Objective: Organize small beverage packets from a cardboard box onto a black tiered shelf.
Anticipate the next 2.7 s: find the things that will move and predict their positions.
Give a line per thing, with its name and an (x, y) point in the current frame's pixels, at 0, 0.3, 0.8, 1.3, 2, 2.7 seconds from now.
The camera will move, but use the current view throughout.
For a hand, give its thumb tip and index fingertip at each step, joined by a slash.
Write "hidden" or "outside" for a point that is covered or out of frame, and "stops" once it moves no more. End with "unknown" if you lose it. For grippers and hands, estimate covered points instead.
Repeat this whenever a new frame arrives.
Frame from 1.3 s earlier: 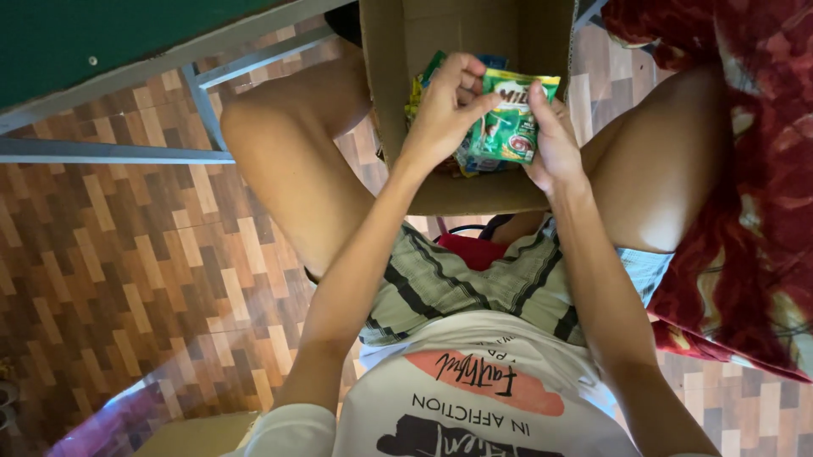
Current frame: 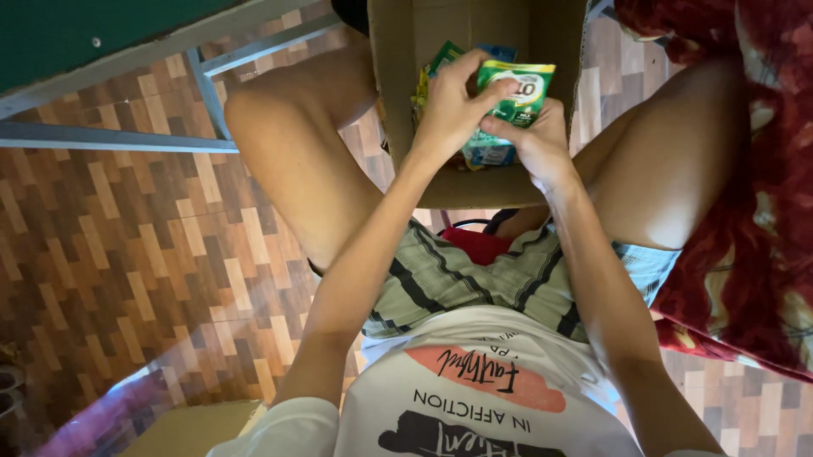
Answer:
green Milo packets: (511, 104) (513, 105) (503, 104) (495, 124) (486, 129) (514, 112)
left hand: (512, 85)/(496, 75) (511, 95)/(495, 90) (505, 76)/(505, 82) (516, 94)/(515, 92) (501, 84)/(495, 99) (516, 81)/(518, 81)
right hand: (484, 125)/(488, 104) (487, 121)/(490, 103) (487, 123)/(484, 112) (498, 121)/(490, 119) (487, 132)/(479, 144) (547, 84)/(519, 102)

